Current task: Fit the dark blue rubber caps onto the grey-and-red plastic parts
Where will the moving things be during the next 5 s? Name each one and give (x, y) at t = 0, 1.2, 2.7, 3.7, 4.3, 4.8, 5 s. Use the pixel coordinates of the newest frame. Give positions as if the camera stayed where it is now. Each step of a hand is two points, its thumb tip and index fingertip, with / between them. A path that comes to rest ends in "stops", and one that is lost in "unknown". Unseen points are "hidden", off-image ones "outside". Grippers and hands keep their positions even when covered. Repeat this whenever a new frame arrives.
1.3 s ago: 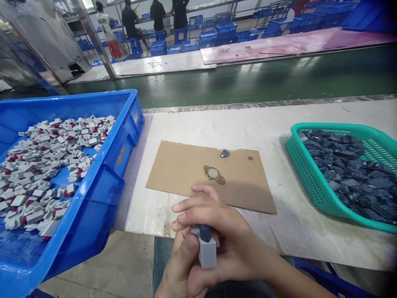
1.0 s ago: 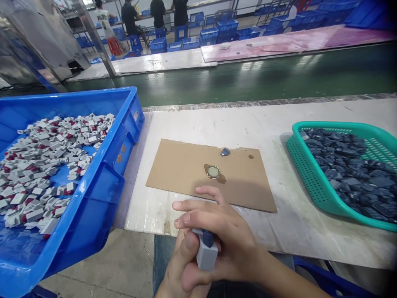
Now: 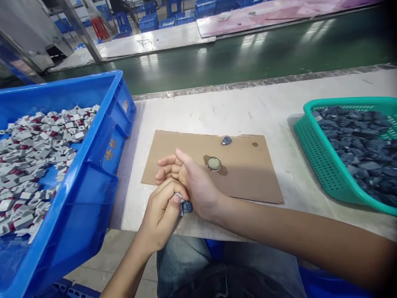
grey-and-red plastic part: (180, 203) (183, 205) hidden hidden (182, 214) (191, 235) (178, 232)
dark blue rubber cap: (187, 208) (192, 212) hidden hidden (190, 210) (204, 228) (192, 229)
left hand: (178, 193)/(187, 204) (177, 187)/(188, 197) (191, 193)/(202, 208) (196, 206)/(208, 224) (183, 182)/(187, 191) (179, 183)/(191, 197) (160, 187)/(171, 199)
right hand: (175, 146)/(161, 165) (177, 160)/(166, 175) (203, 155)/(192, 180) (207, 151)/(201, 186) (195, 145)/(180, 157) (225, 234)/(202, 245) (208, 229)/(191, 244)

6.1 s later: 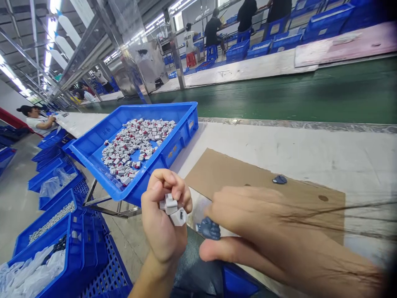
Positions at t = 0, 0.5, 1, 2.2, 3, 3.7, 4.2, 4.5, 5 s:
grey-and-red plastic part: (174, 210) (174, 215) (170, 214) (171, 212) (180, 220) (182, 214) (193, 195) (195, 193) (189, 195)
dark blue rubber cap: (209, 228) (209, 231) (208, 228) (225, 195) (195, 227) (193, 225) (207, 195) (207, 197) (200, 199)
left hand: (163, 177)/(174, 184) (166, 180)/(177, 190) (164, 176)/(172, 186) (166, 178)/(173, 187) (176, 185)/(188, 194) (179, 179)/(189, 190) (180, 172)/(194, 170) (188, 179)/(201, 185) (180, 184)/(193, 182)
right hand: (192, 247)/(237, 235) (206, 252)/(207, 227) (208, 246)/(223, 235) (220, 180)/(223, 218) (186, 242)/(223, 238) (183, 236)/(216, 237) (197, 199)/(215, 212) (200, 199)/(221, 213) (203, 206)/(207, 204)

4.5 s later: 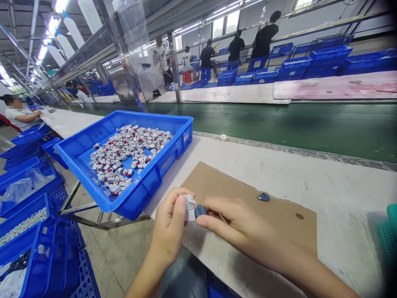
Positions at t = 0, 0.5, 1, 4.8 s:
grey-and-red plastic part: (189, 208) (184, 210) (189, 223) (217, 162)
dark blue rubber cap: (200, 213) (195, 214) (197, 224) (222, 165)
left hand: (183, 194)/(194, 200) (175, 199)/(188, 197) (183, 208)/(194, 218) (142, 168)/(143, 165)
right hand: (194, 215)/(214, 230) (198, 223)/(200, 220) (201, 222)/(204, 230) unknown

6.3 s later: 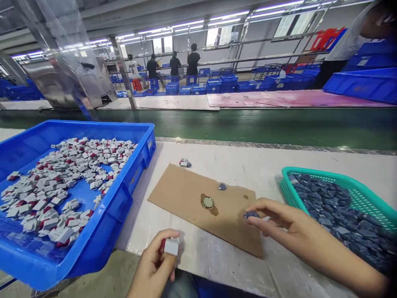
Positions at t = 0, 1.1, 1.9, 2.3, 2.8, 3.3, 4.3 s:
grey-and-red plastic part: (170, 247) (179, 217) (176, 214) (178, 217) (182, 219) (185, 219) (180, 239)
dark blue rubber cap: (251, 215) (206, 201) (193, 205) (188, 212) (191, 218) (195, 220) (186, 240)
left hand: (179, 248)/(177, 235) (183, 220)/(178, 210) (181, 219)/(180, 210) (185, 223)/(182, 213) (188, 225)/(184, 215) (190, 227)/(187, 210) (181, 214)/(194, 221)
right hand: (249, 217)/(246, 218) (210, 198)/(209, 204) (196, 208)/(195, 201) (193, 217)/(190, 209) (194, 222)/(190, 218) (192, 225)/(192, 218) (172, 190)/(165, 201)

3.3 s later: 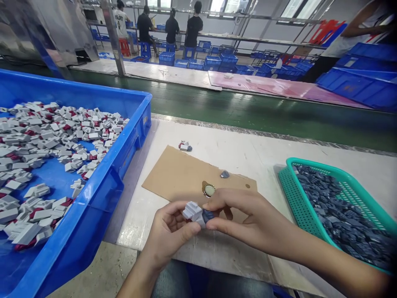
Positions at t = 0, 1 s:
grey-and-red plastic part: (194, 214) (190, 239)
dark blue rubber cap: (208, 216) (198, 241)
left hand: (202, 224)/(195, 203) (187, 207)/(204, 215)
right hand: (206, 223)/(205, 215) (181, 180)/(170, 192)

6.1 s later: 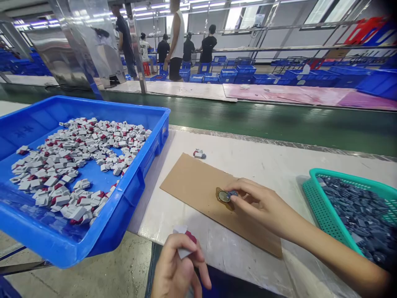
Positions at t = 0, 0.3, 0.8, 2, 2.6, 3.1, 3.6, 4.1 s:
grey-and-red plastic part: (185, 242) (178, 236) (203, 250) (189, 238) (207, 251) (205, 248) (197, 240) (197, 244)
dark blue rubber cap: (233, 195) (238, 202) (230, 263) (239, 186) (223, 236) (224, 234) (234, 194) (226, 194)
left hand: (186, 250)/(192, 247) (184, 237)/(169, 213) (206, 253)/(217, 240) (192, 237)/(191, 227) (223, 252)/(221, 243) (223, 246)/(217, 233) (204, 227)/(204, 222) (201, 240)/(203, 236)
right hand: (232, 194)/(224, 192) (236, 201)/(222, 197) (227, 280)/(213, 246) (240, 186)/(237, 186) (226, 245)/(224, 256) (222, 233)/(215, 226) (235, 193)/(229, 188) (232, 194)/(229, 197)

